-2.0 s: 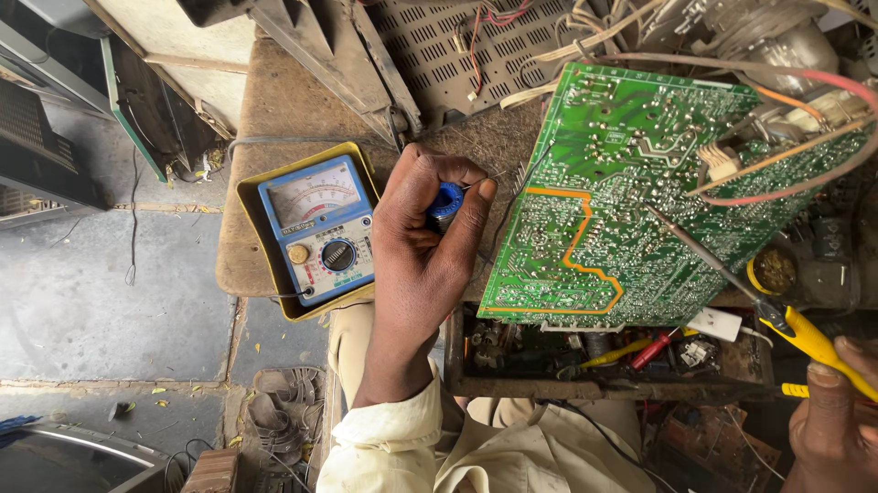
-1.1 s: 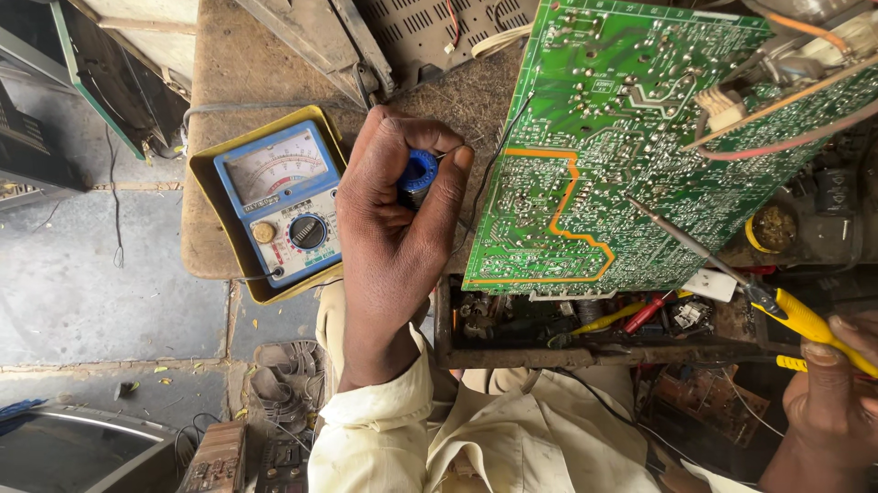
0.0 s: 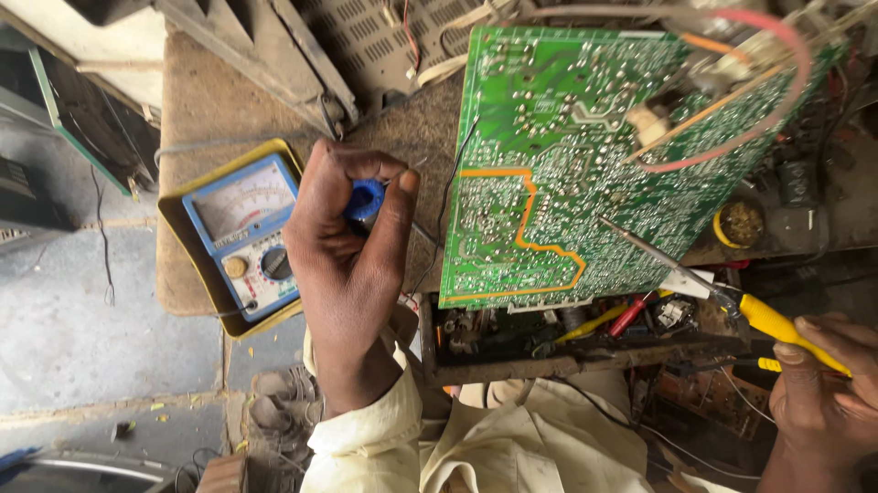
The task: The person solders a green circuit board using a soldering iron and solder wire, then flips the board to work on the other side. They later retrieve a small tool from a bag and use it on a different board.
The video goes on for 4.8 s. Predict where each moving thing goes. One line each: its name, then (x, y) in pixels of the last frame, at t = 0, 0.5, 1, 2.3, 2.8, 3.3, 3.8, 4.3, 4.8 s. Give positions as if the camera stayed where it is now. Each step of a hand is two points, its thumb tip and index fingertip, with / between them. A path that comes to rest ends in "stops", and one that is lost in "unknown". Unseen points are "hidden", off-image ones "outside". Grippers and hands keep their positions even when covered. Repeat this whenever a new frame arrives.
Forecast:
green circuit board: (593, 171) (593, 171) (593, 171) (593, 171) (593, 171) (590, 180) (589, 183) (536, 249) (556, 253)
yellow-handled soldering iron: (738, 303) (730, 294) (717, 278) (687, 241) (699, 256) (712, 281) (714, 288) (688, 280) (696, 293)
blue solder wire spool: (362, 201) (360, 198) (353, 206) (349, 203) (355, 198) (391, 165) (404, 172) (395, 199) (387, 223)
left hand: (410, 177)/(399, 191) (408, 177)/(396, 179) (398, 184)/(391, 183) (396, 183)/(386, 180) (405, 176)/(395, 170) (451, 145)/(430, 127) (460, 152)/(447, 127) (447, 183)/(432, 149) (428, 198)/(417, 178)
right hand: (787, 341)/(801, 338) (777, 334)/(792, 332) (765, 315)/(790, 308) (730, 277)/(749, 268) (734, 290)/(755, 277) (750, 318)/(762, 308) (750, 326)/(758, 316) (732, 315)/(739, 309) (732, 331)/(741, 319)

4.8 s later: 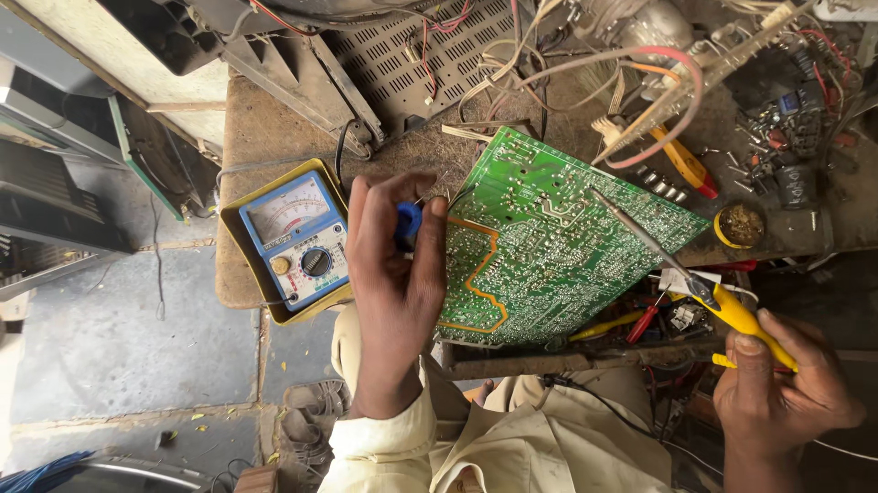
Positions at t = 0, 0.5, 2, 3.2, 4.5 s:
yellow-handled soldering iron: (711, 297) (703, 282) (703, 263) stops
blue solder wire spool: (407, 225) (456, 221) (514, 216) stops
left hand: (442, 203)/(432, 187) (507, 210)/(505, 189) (553, 212)/(556, 184) stops
right hand: (747, 333)/(757, 322) (740, 309)/(747, 304) (746, 292)/(758, 287) (748, 286)/(759, 280) (749, 289)/(764, 281)

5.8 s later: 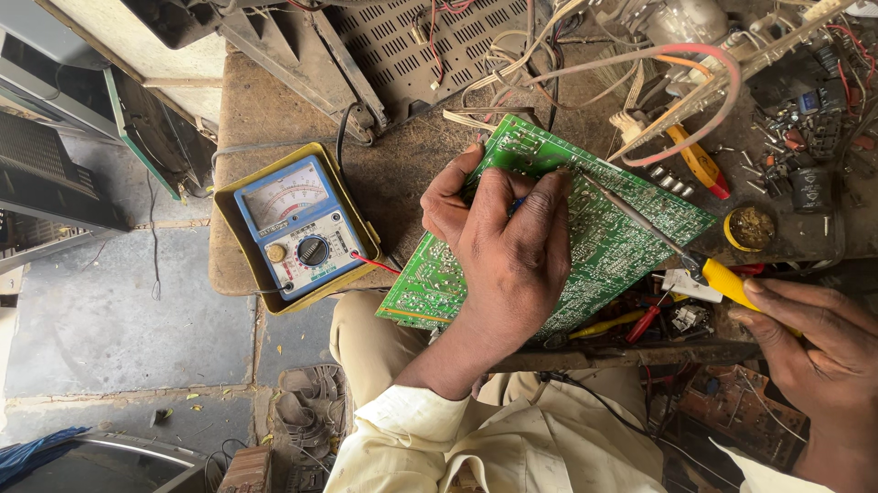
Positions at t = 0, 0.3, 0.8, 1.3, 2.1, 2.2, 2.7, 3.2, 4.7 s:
yellow-handled soldering iron: (702, 267) (715, 260) (736, 228) (731, 232) (734, 238) (735, 236) (736, 255) (720, 266) (740, 278)
blue solder wire spool: (517, 205) (519, 205) (526, 202) (527, 203) (484, 245) (475, 245) (479, 248) (478, 246) (427, 249)
left hand: (562, 198)/(565, 172) (561, 199)/(567, 172) (562, 202)/(571, 173) (560, 206)/(570, 169) (515, 209)/(515, 191) (510, 207)/(505, 190) (507, 213)/(509, 192) (510, 213)/(509, 192) (461, 210)/(452, 196)
right hand: (743, 306)/(750, 287) (757, 293)/(771, 274) (801, 264)/(797, 245) (798, 270)/(792, 250) (794, 269)/(801, 259) (796, 266)/(803, 258) (793, 295)/(799, 281) (760, 303)/(774, 293) (768, 312)/(789, 303)

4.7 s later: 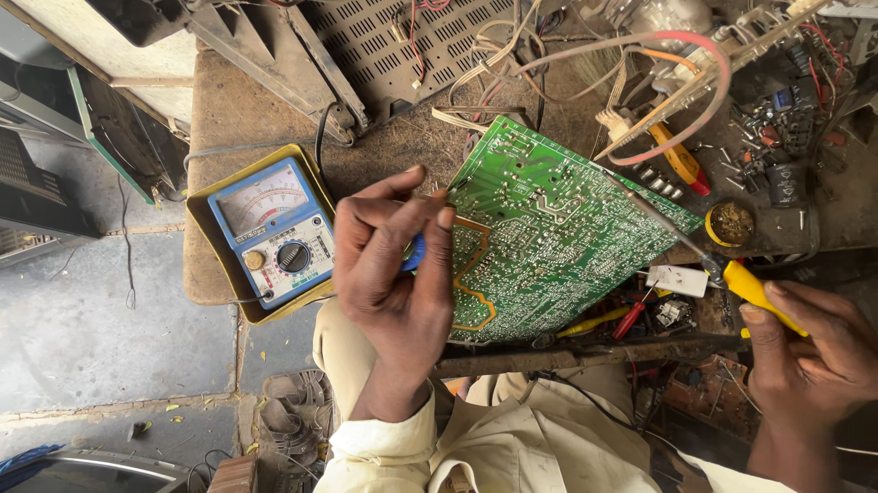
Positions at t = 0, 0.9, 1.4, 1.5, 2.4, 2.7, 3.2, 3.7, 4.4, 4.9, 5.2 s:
yellow-handled soldering iron: (724, 273) (737, 276) (765, 291) (763, 292) (835, 253) (827, 285) (732, 286) (717, 274) (725, 259) (749, 226) (767, 212)
blue solder wire spool: (413, 252) (392, 249) (388, 249) (390, 249) (357, 259) (357, 294) (476, 287) (483, 267) (487, 262) hidden hidden
left hand: (447, 211)/(438, 197) (428, 208)/(415, 193) (426, 209)/(413, 194) (428, 208)/(415, 197) (388, 212)/(378, 207) (375, 244)/(363, 233) (498, 250)/(488, 242) (527, 256)/(516, 234) (531, 249)/(525, 232) (538, 245)/(540, 223) (539, 242)/(542, 223)
right hand: (752, 306)/(772, 296) (765, 314)/(785, 307) (794, 333)/(812, 326) (793, 334)/(811, 328) (849, 347)/(848, 338) (839, 359)/(840, 348) (771, 318)/(787, 310) (755, 303)/(766, 290) (772, 287)/(783, 271) (825, 247)/(815, 231) (828, 194)/(817, 214)

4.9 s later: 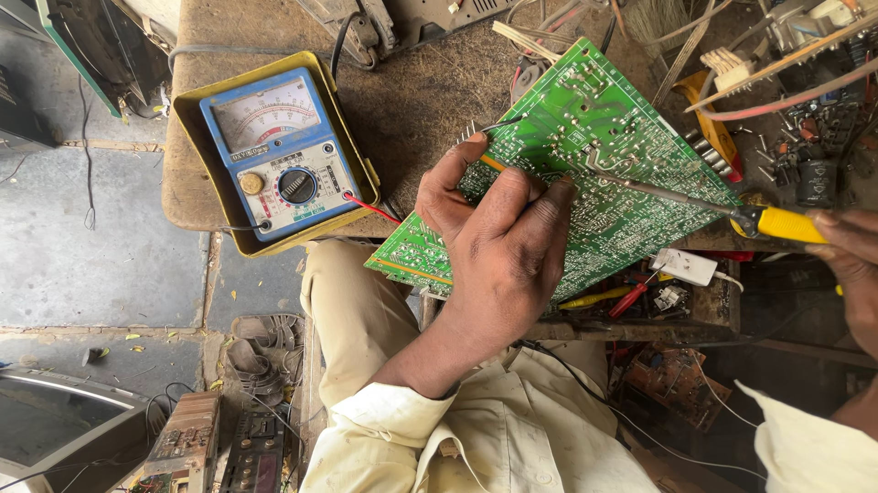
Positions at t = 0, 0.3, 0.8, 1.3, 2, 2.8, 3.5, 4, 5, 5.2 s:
yellow-handled soldering iron: (755, 219) (768, 207) (775, 203) (775, 204) (774, 204) (773, 206) (772, 206) (764, 206) (740, 212) (733, 212)
blue solder wire spool: hidden hidden hidden hidden hidden hidden hidden hidden (418, 243) (382, 251)
left hand: (564, 207)/(575, 182) (566, 204)/(577, 182) (569, 201)/(574, 186) (568, 202)/(578, 183) (568, 200)/(573, 181) (569, 196)/(574, 180) (570, 198)/(576, 179) (569, 195)/(574, 177) (465, 197)/(453, 185) (424, 213)/(410, 206)
right hand: (825, 248)/(819, 232) (834, 197)/(816, 216) (816, 187)/(803, 204) (813, 190)/(804, 211) (810, 181)/(804, 206) (833, 196)/(824, 209) (837, 202)/(824, 218) (832, 199)/(823, 212) (807, 239)/(806, 215) (802, 240)/(801, 217)

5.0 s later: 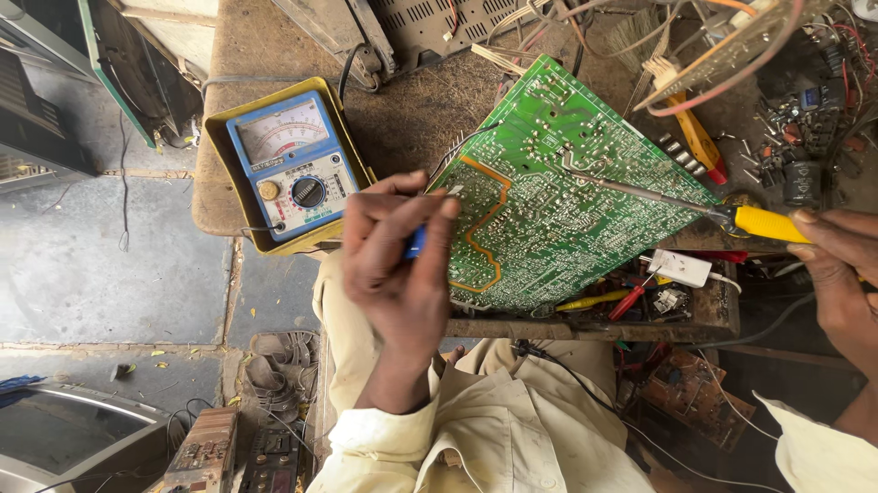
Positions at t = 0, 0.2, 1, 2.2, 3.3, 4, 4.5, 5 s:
blue solder wire spool: (414, 242) (383, 252) (371, 330) (458, 385) (697, 298) (684, 307) (673, 307) (668, 306)
left hand: (456, 201)/(444, 189) (421, 217)/(408, 210) (387, 315)/(385, 312) (471, 403)/(472, 355) (422, 372)/(412, 379) (412, 341)/(412, 350) stops
right hand: (800, 241)/(797, 218) (793, 241)/(788, 219) outside (681, 339)/(705, 321) (677, 314)/(702, 320) (678, 318)/(682, 329) stops

